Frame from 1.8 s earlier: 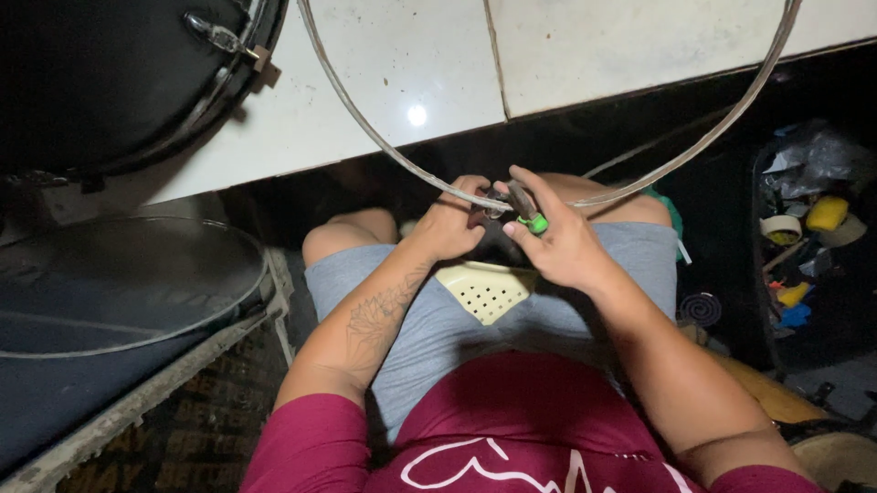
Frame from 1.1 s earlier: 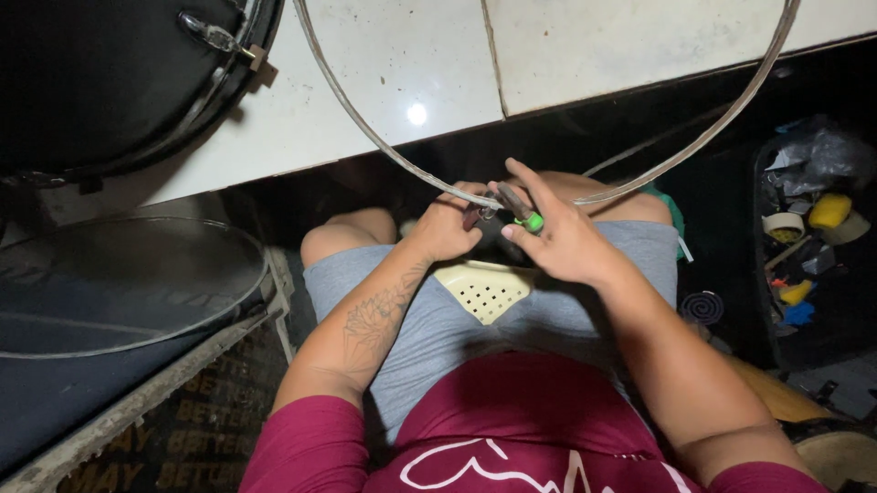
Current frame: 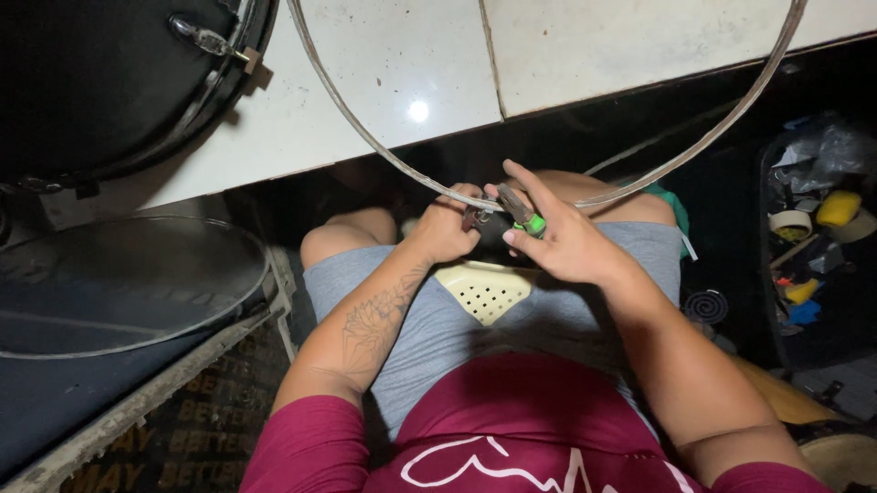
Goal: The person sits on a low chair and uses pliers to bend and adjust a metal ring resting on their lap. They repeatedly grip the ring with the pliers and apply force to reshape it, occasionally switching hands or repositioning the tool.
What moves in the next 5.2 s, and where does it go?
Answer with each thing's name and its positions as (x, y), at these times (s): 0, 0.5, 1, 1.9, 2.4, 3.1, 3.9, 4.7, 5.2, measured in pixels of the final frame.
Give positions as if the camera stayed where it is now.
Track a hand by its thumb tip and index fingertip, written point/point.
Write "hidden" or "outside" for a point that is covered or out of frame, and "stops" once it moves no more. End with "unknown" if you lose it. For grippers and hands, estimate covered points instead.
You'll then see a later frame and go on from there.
large metal ring: (545, 82) (552, 81) (575, 72) outside outside outside outside stops
green-handled pliers: (526, 215) (525, 215) (624, 217) (724, 156) (715, 149) (729, 162) (667, 274) (646, 288) (688, 263)
dark red-handled locking pliers: (474, 215) (473, 213) (468, 219) (420, 253) (457, 221) (443, 216) (338, 287) (303, 294) (347, 251)
left hand: (471, 227)/(484, 201) (472, 224)/(483, 195) (475, 241)/(467, 235) (464, 277)/(455, 233) (503, 241)/(473, 204) (478, 251)/(466, 229) (383, 307)/(353, 275) (342, 309)/(316, 281) (390, 278)/(362, 248)
right hand: (505, 241)/(501, 166) (507, 240)/(504, 167) (590, 217)/(603, 175) (712, 126)/(722, 123) (703, 127)/(716, 111) (726, 132)/(724, 134) (667, 246)/(659, 252) (629, 273)/(627, 278) (689, 238)/(686, 244)

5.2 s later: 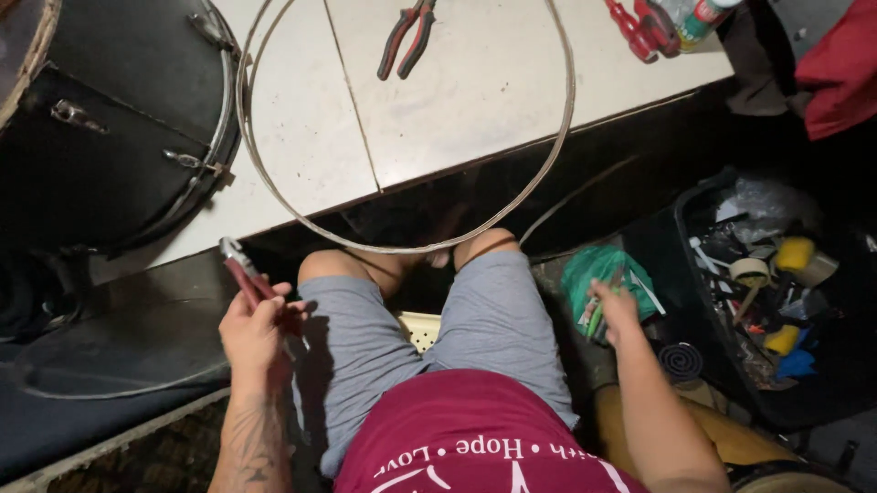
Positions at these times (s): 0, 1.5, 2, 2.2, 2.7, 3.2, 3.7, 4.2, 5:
large metal ring: (406, 103) (397, 98) (387, 132) (373, 118) (241, 95) (261, 129) (292, 138) (402, 170) (408, 133)
green-handled pliers: (600, 304) (567, 176) (570, 182) (577, 184) (526, 239) (491, 331) (476, 365) (466, 330) (454, 304)
dark red-handled locking pliers: (251, 281) (323, 234) (314, 241) (305, 245) (38, 275) (44, 269) (35, 196) (187, 126) (240, 144)
silver locking pliers: hidden hidden hidden hidden outside (549, 19) (602, 91) (615, 87) (627, 83)
left hand: (281, 300)/(267, 281) (347, 252)/(325, 235) (337, 260)/(312, 232) (333, 268)/(301, 234) (200, 273)/(95, 207) (23, 273)/(44, 276) (73, 198)/(53, 151) (224, 163)/(215, 146) (257, 175)/(240, 153)
right hand: (593, 281)/(599, 288) (540, 161)/(551, 155) (539, 169)/(556, 151) (548, 168)/(564, 146) (508, 225)/(509, 206) (471, 321)/(467, 306) (469, 383)/(432, 349) (449, 315)/(441, 313) (424, 301)/(439, 309)

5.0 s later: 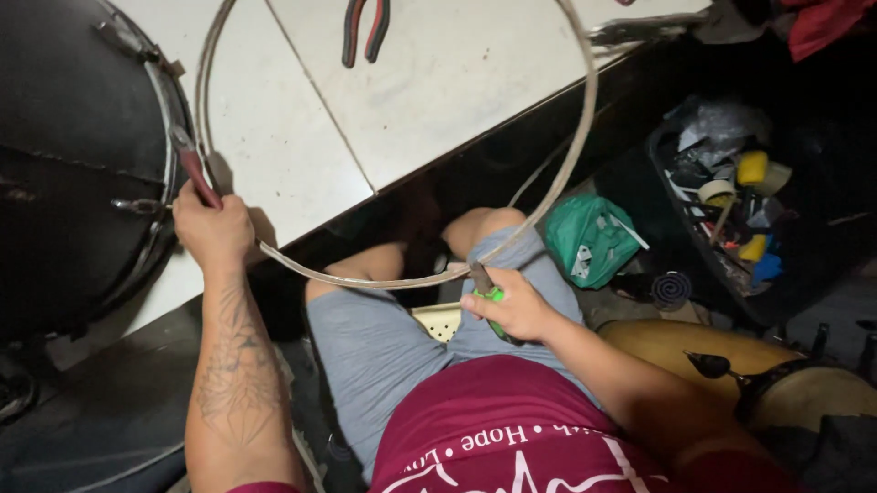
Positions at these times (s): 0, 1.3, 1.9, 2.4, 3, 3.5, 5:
large metal ring: (397, 123) (418, 146) (417, 144) (426, 123) (428, 133) (431, 132) (421, 144)
green-handled pliers: (491, 297) (540, 286) (472, 275) (397, 111) (430, 117) stops
dark red-handled locking pliers: (196, 170) (228, 223) (303, 303) (348, 292) (347, 281) (343, 270) (332, 278)
silver locking pliers: (644, 29) hidden hidden (569, 22) hidden hidden hidden
left hand: (226, 201)/(198, 180) (253, 241)/(242, 219) (314, 302)/(331, 302) (366, 292)/(369, 283) (365, 307)/(369, 279) (348, 293)/(343, 267) (346, 295)/(350, 288)
right hand: (459, 301)/(475, 306) (501, 277)/(498, 278) (446, 299)/(452, 289) (390, 141)/(399, 112) (451, 289)/(441, 261) (449, 266)/(441, 251) (442, 263)/(435, 251)

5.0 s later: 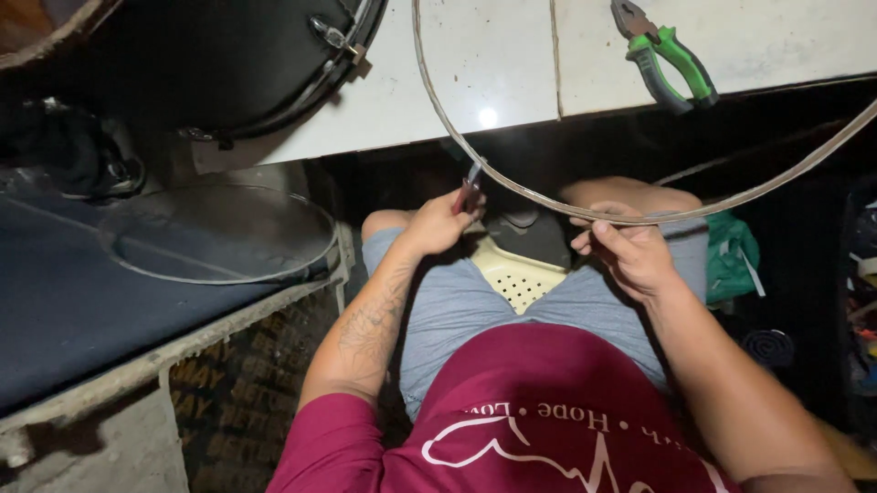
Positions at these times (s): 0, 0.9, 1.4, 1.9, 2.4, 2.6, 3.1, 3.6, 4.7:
dark red-handled locking pliers: (467, 192) (483, 188) (483, 185) (472, 188) (485, 187) (488, 188) (489, 196) (500, 191) (503, 207)
left hand: (475, 215)/(478, 209) (474, 203)/(474, 200) (480, 195)/(482, 192) (474, 210)/(478, 210) (480, 206)/(484, 202) (491, 193)/(506, 181) (488, 216)/(483, 224) (498, 206)/(507, 188) (500, 228)/(509, 212)
right hand: (596, 224)/(594, 208) (595, 227)/(590, 212) (595, 226)/(590, 211) (586, 225)/(581, 208) (585, 223)/(579, 210) (586, 222)/(579, 208) (593, 215)/(589, 201) (588, 217)/(582, 203) (577, 214)/(572, 201)

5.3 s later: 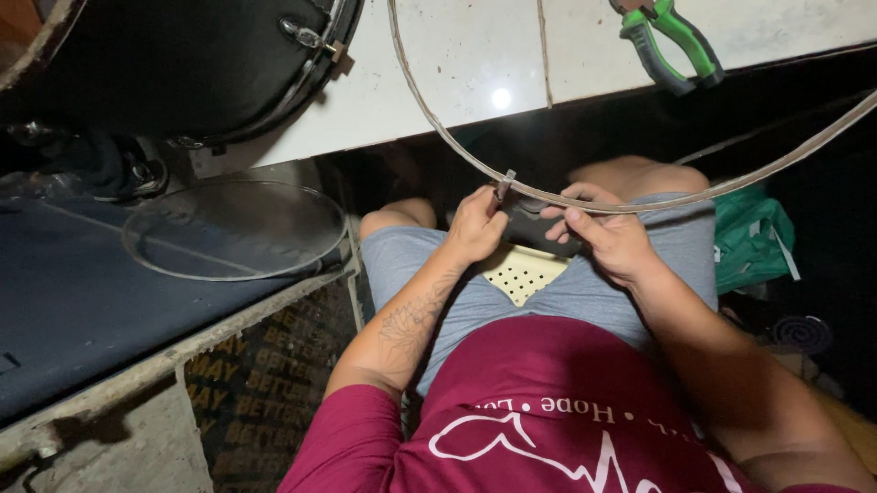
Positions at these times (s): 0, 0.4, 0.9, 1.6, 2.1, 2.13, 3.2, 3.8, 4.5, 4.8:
large metal ring: (633, 75) (634, 75) (633, 76) (638, 75) (649, 73) (648, 73) (651, 73) (649, 73) (647, 63) (649, 59)
dark red-handled locking pliers: (499, 193) (495, 194) (492, 195) (483, 204) (498, 199) (498, 199) (500, 200) (492, 204) (458, 190) (449, 186)
left hand: (498, 216)/(495, 215) (500, 215)/(517, 182) (496, 213)/(489, 212) (486, 227)/(492, 215) (506, 220)/(512, 213) (504, 221)/(508, 216) (504, 227)/(512, 203) (495, 232)/(499, 233) (474, 226)/(478, 219) (453, 223)/(459, 218)
right hand: (568, 208)/(563, 194) (567, 209)/(561, 195) (567, 209)/(560, 195) (572, 212)/(560, 198) (613, 208)/(602, 197) (612, 208)/(602, 198) (601, 204)/(590, 194) (596, 198)/(585, 188) (600, 202)/(588, 193) (602, 203)/(590, 193)

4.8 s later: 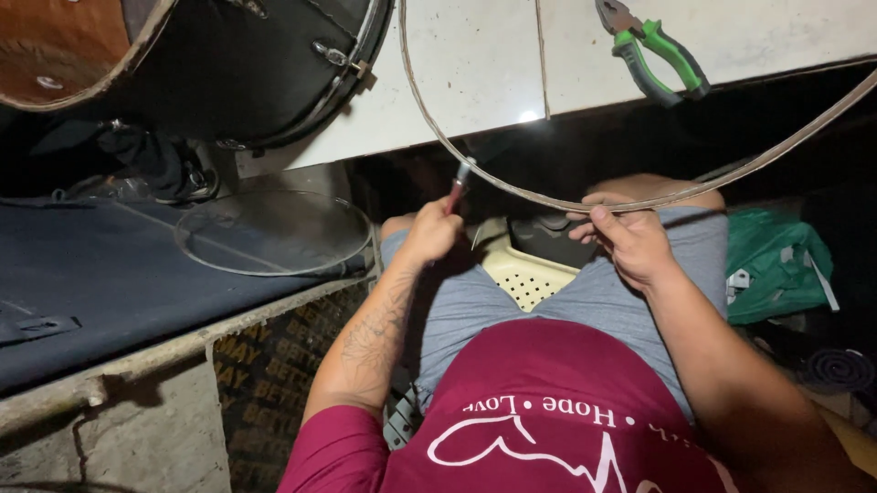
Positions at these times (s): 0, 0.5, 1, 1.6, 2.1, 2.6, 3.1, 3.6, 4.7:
large metal ring: (639, 74) (638, 72) (643, 70) (645, 72) (643, 97) (621, 84) (605, 35) (614, 20) (606, 63)
dark red-handled locking pliers: (456, 190) (441, 186) (432, 184) (430, 184) (474, 216) (502, 239) (466, 200) (456, 175) (497, 207)
left hand: (458, 225)/(465, 221) (443, 220)/(449, 224) (439, 225)/(445, 227) (434, 218)/(440, 219) (486, 249)/(491, 240) (521, 259)/(528, 242) (491, 213)/(484, 193) (487, 203)/(475, 168) (496, 234)/(514, 214)
right hand: (595, 207)/(586, 198) (597, 210)/(588, 202) (602, 215)/(593, 207) (608, 218)/(599, 209) (592, 212)/(585, 204) (639, 229)/(632, 218) (800, 130)/(795, 116) (740, 146)/(742, 136) (551, 200)/(555, 191)

